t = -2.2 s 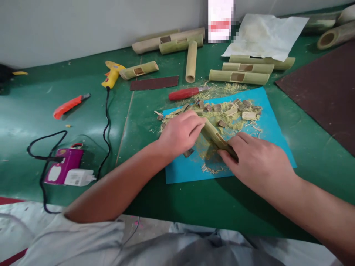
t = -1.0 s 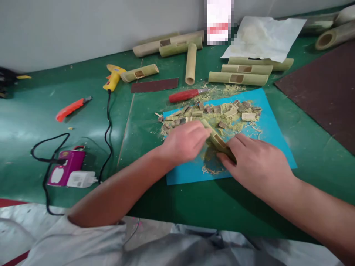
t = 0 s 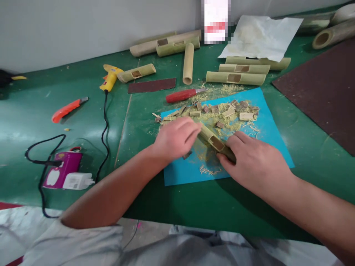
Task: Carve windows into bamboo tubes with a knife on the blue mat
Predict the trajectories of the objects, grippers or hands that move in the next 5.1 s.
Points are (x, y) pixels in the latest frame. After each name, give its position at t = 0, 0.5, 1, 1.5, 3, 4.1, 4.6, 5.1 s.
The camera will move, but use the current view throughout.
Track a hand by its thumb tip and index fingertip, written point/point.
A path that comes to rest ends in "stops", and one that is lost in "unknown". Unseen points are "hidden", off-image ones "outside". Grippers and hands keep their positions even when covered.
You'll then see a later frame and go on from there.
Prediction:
left hand: (194, 135)/(195, 132) (191, 134)/(193, 132) (196, 138)/(199, 134) (192, 132)/(194, 131) (197, 137)/(197, 138) (190, 130)/(192, 128) (196, 134)/(196, 135) (188, 127)/(190, 126)

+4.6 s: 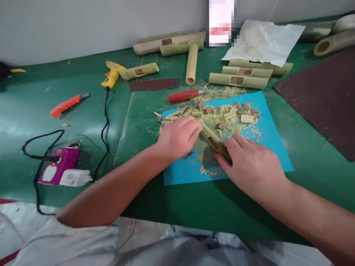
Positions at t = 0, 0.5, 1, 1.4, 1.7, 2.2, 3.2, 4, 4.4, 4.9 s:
left hand: (196, 134)/(196, 136) (189, 127)/(191, 126) (197, 136)/(198, 136) (196, 136)/(196, 138) (195, 135)/(197, 136) (197, 140)/(199, 139) (194, 135)/(195, 135) (201, 145)/(198, 148) (199, 140)/(197, 143) (199, 141)/(197, 144)

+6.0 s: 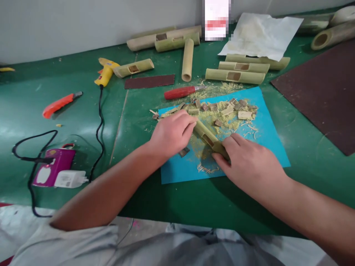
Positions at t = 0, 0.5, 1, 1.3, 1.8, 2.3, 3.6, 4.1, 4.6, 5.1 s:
left hand: (193, 133)/(193, 134) (195, 137)/(194, 140) (195, 137)/(193, 141) (196, 137)/(193, 142) (193, 131)/(192, 135) (194, 135)/(194, 136) (191, 128)/(193, 127) (192, 127)/(193, 128) (194, 130)/(196, 130) (190, 125)/(192, 124)

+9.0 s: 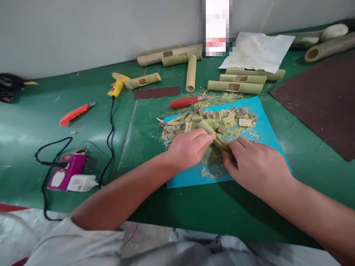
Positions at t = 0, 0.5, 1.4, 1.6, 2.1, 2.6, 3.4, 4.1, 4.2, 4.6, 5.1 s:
left hand: (199, 135)/(202, 133) (197, 133)/(199, 131) (198, 134)/(201, 132) (196, 131)/(198, 130) (195, 131)/(198, 130) (197, 133)/(199, 131) (203, 142)/(205, 140) (196, 133)/(198, 131) (198, 136)/(201, 134) (198, 136)/(200, 134) (200, 140)/(203, 139)

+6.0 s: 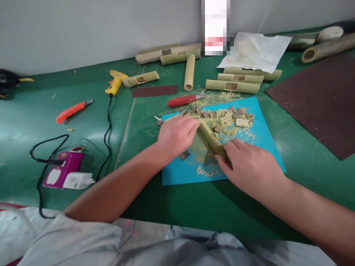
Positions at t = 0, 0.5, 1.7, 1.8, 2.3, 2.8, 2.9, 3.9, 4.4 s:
left hand: (191, 131)/(194, 129) (191, 131)/(193, 129) (196, 136)/(197, 138) (195, 135)/(197, 136) (198, 138)/(199, 139) (197, 138)/(199, 137) (197, 137)/(199, 136) (198, 140)/(198, 140) (191, 137)/(194, 131)
right hand: (211, 155)/(216, 158) (211, 153)/(217, 159) (211, 157)/(216, 158) (211, 157)/(216, 158) (211, 157)/(216, 158) (212, 156)/(217, 159) (213, 155)/(218, 159) (213, 154)/(219, 158) (215, 149)/(220, 155)

